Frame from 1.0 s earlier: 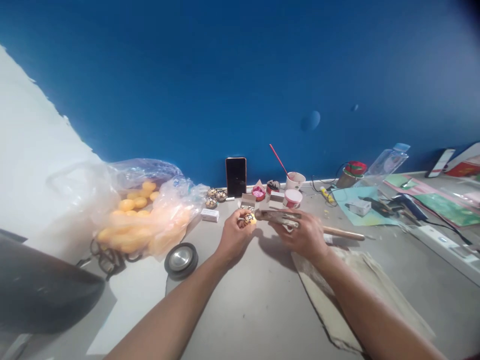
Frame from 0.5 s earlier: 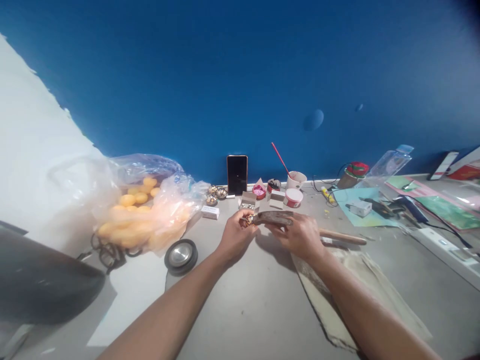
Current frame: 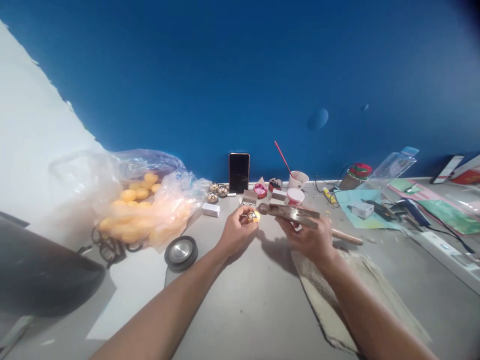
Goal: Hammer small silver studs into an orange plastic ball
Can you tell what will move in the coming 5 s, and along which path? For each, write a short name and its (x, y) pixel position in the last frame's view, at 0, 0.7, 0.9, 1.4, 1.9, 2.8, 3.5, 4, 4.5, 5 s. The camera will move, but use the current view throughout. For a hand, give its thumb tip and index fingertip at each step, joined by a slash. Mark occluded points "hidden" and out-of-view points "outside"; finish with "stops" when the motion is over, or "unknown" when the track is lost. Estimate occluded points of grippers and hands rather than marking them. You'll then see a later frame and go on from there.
claw hammer with wooden handle: (300, 217) (294, 220) (301, 217) (294, 219) (299, 218) (298, 220) (292, 222) (321, 219) (317, 229) (320, 232)
orange ball with silver studs: (252, 215) (252, 220) (253, 219) (252, 223) (253, 221) (250, 221) (250, 223) (248, 215) (257, 229) (256, 227)
left hand: (259, 226)/(257, 213) (259, 228)/(259, 216) (260, 229)/(260, 215) (260, 230)/(260, 217) (260, 231)/(262, 217) (260, 228)/(260, 215) (259, 229)/(259, 217) (255, 222)/(254, 210) (263, 236)/(266, 227) (261, 234)/(264, 225)
right hand: (277, 215)/(280, 211) (274, 219)/(277, 216) (276, 218)/(281, 215) (274, 220)/(279, 219) (275, 220)/(281, 220) (276, 219)/(283, 221) (274, 221)/(277, 219) (284, 221)/(281, 218) (283, 224)/(279, 219) (252, 200)/(251, 203)

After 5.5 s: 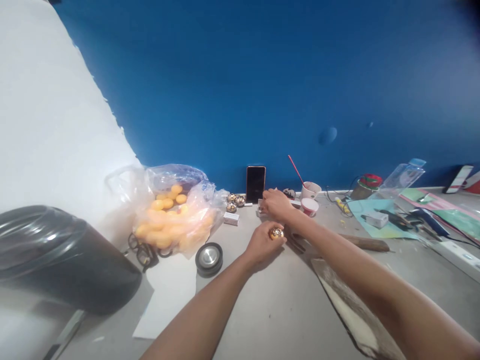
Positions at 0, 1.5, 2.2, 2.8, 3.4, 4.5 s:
orange ball with silver studs: (276, 234) (274, 232) (271, 222) (273, 220) (272, 218) (275, 222)
left hand: (282, 240)/(284, 232) (285, 238)/(284, 230) (281, 228)/(273, 215) (279, 222)/(271, 213) (277, 221)/(271, 211) (281, 225)/(273, 218)
right hand: (263, 208)/(265, 210) (267, 205)/(265, 207) (283, 223)/(287, 226) (289, 214)/(292, 222) (288, 218)/(287, 220) (282, 221)/(283, 225)

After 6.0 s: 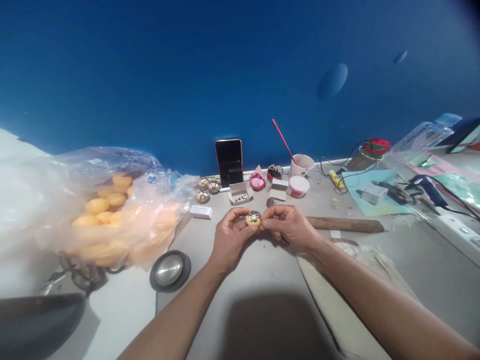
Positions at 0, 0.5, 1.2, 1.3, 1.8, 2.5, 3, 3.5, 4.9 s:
claw hammer with wooden handle: (323, 223) (323, 223) (323, 223) (323, 223) (323, 223) (323, 223) (323, 223) (323, 223) (302, 199)
orange ball with silver studs: (253, 219) (253, 219) (254, 220) (254, 220) (256, 221) (255, 221) (255, 225) (250, 221) (239, 216)
left hand: (261, 226)/(251, 213) (261, 226)/(251, 213) (261, 226)/(251, 214) (261, 226)/(252, 214) (263, 228)/(253, 216) (261, 225)/(254, 213) (261, 228)/(256, 217) (260, 224)/(253, 212) (251, 220)/(246, 205)
right hand: (259, 224)/(262, 224) (259, 225)/(261, 224) (260, 225)/(263, 225) (259, 225)/(262, 225) (259, 226)/(265, 225) (262, 223)/(266, 221) (260, 230)/(265, 228) (260, 228)/(262, 227) (278, 213)/(276, 205)

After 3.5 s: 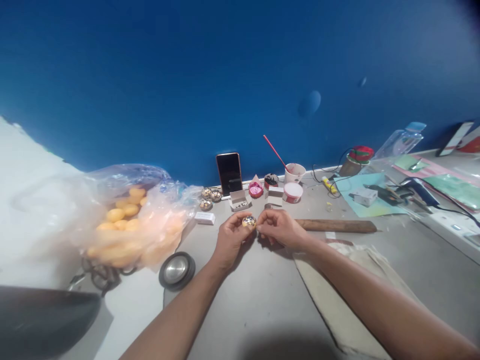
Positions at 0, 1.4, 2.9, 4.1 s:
claw hammer with wooden handle: (319, 225) (294, 204) (289, 212) (291, 210)
orange ball with silver studs: (248, 223) (239, 220) (245, 227) (248, 228)
left hand: (256, 225)/(251, 216) (249, 223)/(245, 210) (257, 231)/(256, 218) (259, 233)/(254, 228)
right hand: (258, 229)/(260, 229) (272, 214)/(271, 208) (266, 223)/(269, 220) (266, 223)/(270, 219)

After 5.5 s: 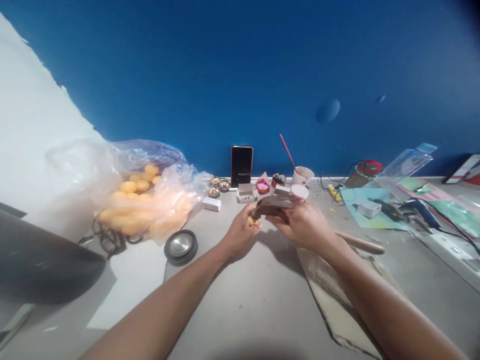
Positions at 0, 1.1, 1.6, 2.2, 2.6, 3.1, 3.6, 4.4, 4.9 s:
claw hammer with wooden handle: (291, 208) (296, 206) (294, 213) (294, 214) (298, 210) (308, 214) (320, 217) (315, 224) (315, 224)
left hand: (262, 225)/(263, 210) (266, 223)/(260, 219) (266, 224)/(261, 220) (268, 226)/(264, 221) (268, 227)/(265, 223) (262, 220)/(253, 214) (244, 195)/(250, 211) (255, 203)/(260, 207) (254, 199)/(267, 202)
right hand: (273, 214)/(277, 216) (272, 216)/(272, 212) (272, 218)/(273, 215) (271, 220)/(275, 218) (270, 220)/(269, 215) (279, 212)/(287, 212) (280, 219)/(280, 215) (275, 208)/(271, 210) (258, 224)/(256, 215)

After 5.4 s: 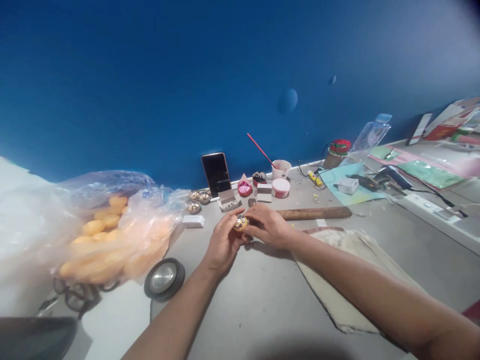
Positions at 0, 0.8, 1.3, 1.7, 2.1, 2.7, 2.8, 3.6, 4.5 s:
orange ball with silver studs: (241, 224) (224, 228) (229, 228) (230, 229) (232, 230) (231, 231) (230, 232) (230, 225) (233, 218)
left hand: (238, 216)/(243, 211) (228, 216)/(228, 221) (231, 214)/(232, 222) (232, 216)/(231, 217) (238, 218)/(238, 214) (236, 218)/(235, 217) (236, 218)/(235, 218) (233, 226)/(231, 215) (238, 219)/(235, 206)
right hand: (243, 229)/(243, 228) (231, 200)/(234, 203) (231, 204)/(232, 203) (234, 205)/(236, 209) (235, 216)/(243, 221) (235, 218)/(230, 217) (235, 218)/(231, 218) (237, 215)/(239, 214) (243, 205)/(245, 202)

